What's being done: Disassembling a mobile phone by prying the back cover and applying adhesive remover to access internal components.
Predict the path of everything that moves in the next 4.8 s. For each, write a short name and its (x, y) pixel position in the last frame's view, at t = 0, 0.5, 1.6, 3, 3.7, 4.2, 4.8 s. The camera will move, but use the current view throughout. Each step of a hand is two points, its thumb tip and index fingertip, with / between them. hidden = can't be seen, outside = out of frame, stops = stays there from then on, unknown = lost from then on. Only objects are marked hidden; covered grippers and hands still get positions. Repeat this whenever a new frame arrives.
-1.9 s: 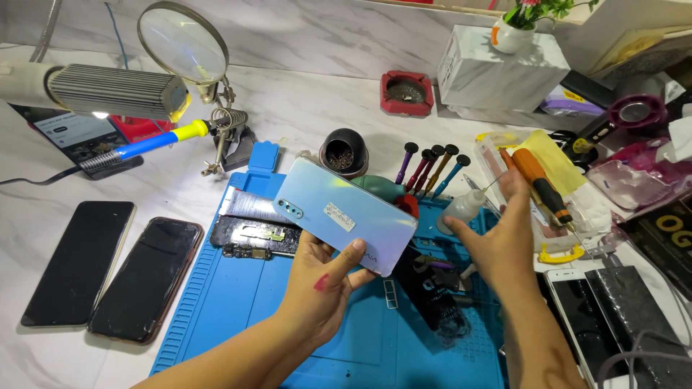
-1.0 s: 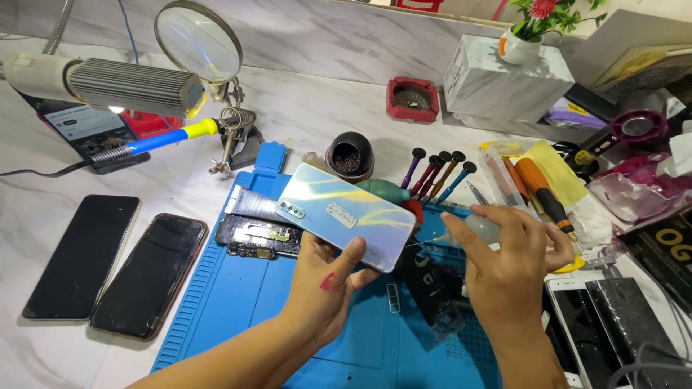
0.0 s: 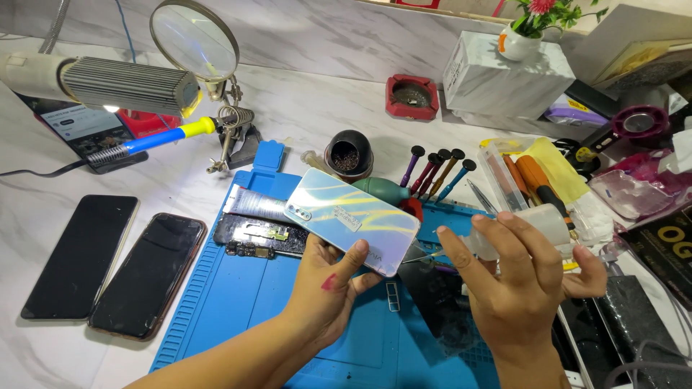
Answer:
light blue smartphone body: (351, 220) (353, 221) (364, 226) (334, 324) (337, 329) (341, 321) (341, 324)
phone back cover: (351, 220) (353, 221) (364, 226) (340, 338) hidden hidden hidden
clear squeeze bottle with needle tip: (519, 233) (521, 230) (465, 217) stops
thin black plastic pry sheet: (438, 297) (440, 298) (435, 318) (407, 348) (397, 356) hidden hidden
left hand: (366, 241)/(351, 218) (368, 243)/(352, 220) (379, 259)/(361, 225) (362, 352)/(381, 335) (379, 354)/(374, 359) (378, 340)/(370, 349) (380, 343)/(370, 351)
right hand: (467, 224)/(443, 239) (480, 219)/(447, 235) (431, 293)/(435, 246) (391, 351)/(396, 352) (403, 350)/(415, 373) (411, 349)/(415, 375) (407, 353)/(413, 378)

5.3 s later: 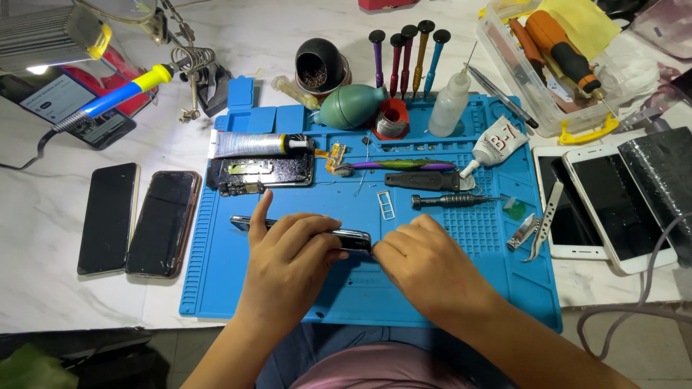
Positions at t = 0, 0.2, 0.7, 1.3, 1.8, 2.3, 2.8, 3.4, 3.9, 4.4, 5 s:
thin black plastic pry sheet: hidden hidden (369, 254) (373, 253) (376, 251) (376, 254) (372, 257) (368, 260) (382, 258) (397, 256) (382, 254)
left hand: (344, 243)/(336, 252) (343, 243)/(336, 250) (360, 248)/(338, 245) (354, 240)/(334, 249) (348, 242)/(334, 254) (337, 250)/(328, 256) (341, 251)/(332, 258) (336, 249)/(330, 262) (334, 251)/(329, 262) (339, 252)/(332, 259) (329, 258)/(328, 268)
right hand: (384, 247)/(394, 271) (373, 253)/(384, 260) (375, 250)/(379, 256) (376, 240)/(390, 257) (392, 235)/(393, 254) (381, 252)/(387, 252) (375, 261)/(375, 259) (369, 266)/(374, 265) (363, 262)/(369, 262) (417, 266)/(418, 255) (395, 269)/(383, 245)

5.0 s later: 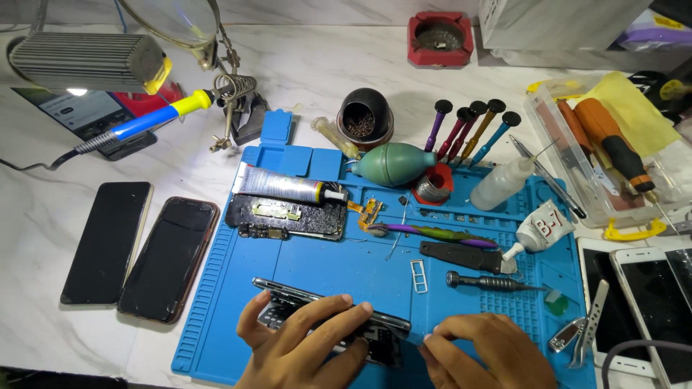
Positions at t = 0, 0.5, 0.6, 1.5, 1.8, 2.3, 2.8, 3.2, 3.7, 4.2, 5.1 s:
left hand: (370, 351)/(366, 360) (365, 359)/(351, 381) (367, 357)/(352, 377) (367, 356)/(356, 376) (364, 357)/(352, 377) (357, 355)/(349, 377) (360, 357)/(351, 376) (355, 353)/(346, 376) (354, 353)/(341, 382) (353, 348)/(339, 382) (349, 350)/(337, 382)
right hand: (429, 358)/(420, 330) (436, 354)/(438, 346) (440, 353)/(441, 345) (411, 351)/(412, 348) (405, 345)/(410, 348) (405, 339)/(415, 350) (404, 342)/(410, 343) (402, 340)/(410, 343) (399, 343)/(404, 337) (399, 345)/(405, 342) (404, 343)/(409, 344)

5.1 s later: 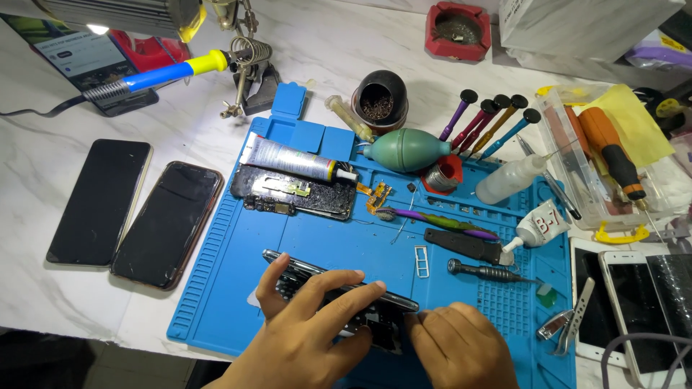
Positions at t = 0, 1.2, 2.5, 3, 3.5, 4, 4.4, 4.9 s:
left hand: (364, 325)/(350, 354) (371, 332)/(357, 355) (360, 326)/(377, 304) (360, 328)/(376, 310) (362, 326)/(346, 362) (363, 327)/(345, 361) (358, 326)/(340, 360) (356, 335)/(353, 347)
right hand: (408, 323)/(412, 325) (410, 336)/(415, 325) (392, 323)/(401, 329) (398, 327)/(406, 331) (396, 318)/(403, 326) (389, 316)/(397, 322) (392, 315)/(398, 322) (411, 328)/(406, 327)

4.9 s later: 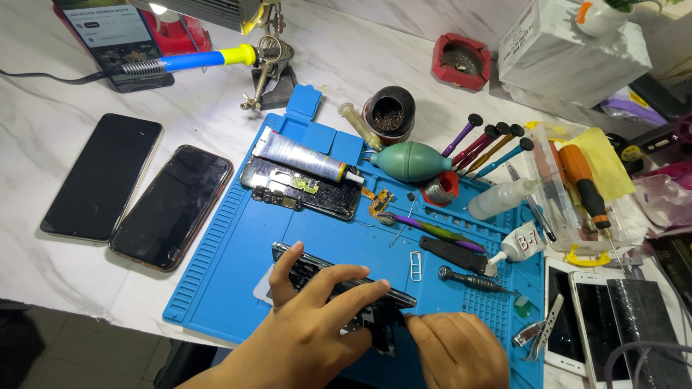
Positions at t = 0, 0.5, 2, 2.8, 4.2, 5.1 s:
light blue smartphone body: (344, 276) (343, 277) (345, 275) (346, 274) (342, 283) (414, 252)
phone back cover: (338, 311) (338, 315) (337, 317) (337, 320) (337, 322) (352, 296)
left hand: (363, 325)/(359, 337) (364, 330)/(380, 302) (361, 329)/(332, 360) (357, 338)/(329, 365) (365, 344)/(347, 361) (310, 302)/(271, 210)
right hand: (410, 324)/(405, 323) (404, 318)/(409, 328) (400, 315)/(404, 326) (398, 312)/(405, 329) (379, 320)/(381, 287) (436, 282)/(428, 256)

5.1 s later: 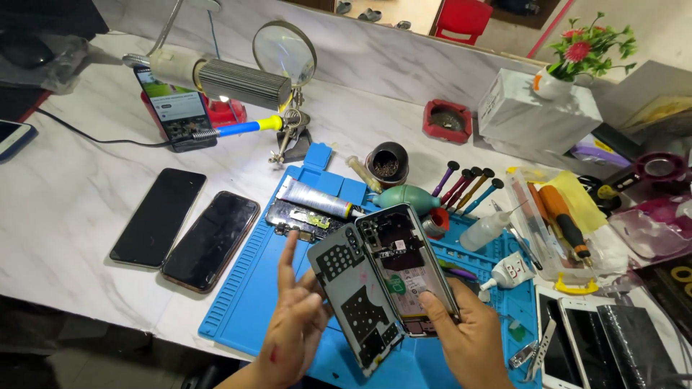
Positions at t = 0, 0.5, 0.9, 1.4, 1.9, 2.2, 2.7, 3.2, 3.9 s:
light blue smartphone body: (409, 270) (410, 256) (409, 256) (413, 255) (414, 259) (414, 259) (419, 255) (409, 260) (401, 258)
phone back cover: (356, 299) (347, 269) (338, 265) (336, 266) (357, 270) (364, 268) (370, 259) (363, 260) (357, 269)
left hand: (322, 302)/(293, 233) (357, 278)/(362, 267) (350, 277)/(354, 262) (346, 276)/(352, 262) (342, 264)/(329, 230) (371, 251)/(358, 214) (383, 231)/(369, 213) (375, 227)/(366, 211) (368, 223)/(357, 216)
right hand: (427, 294)/(421, 275) (425, 281)/(416, 266) (425, 281)/(416, 266) (429, 278)/(420, 260) (430, 281)/(424, 264) (431, 283)/(426, 264) (431, 282)/(434, 265) (416, 287)/(429, 279) (407, 288)/(421, 277)

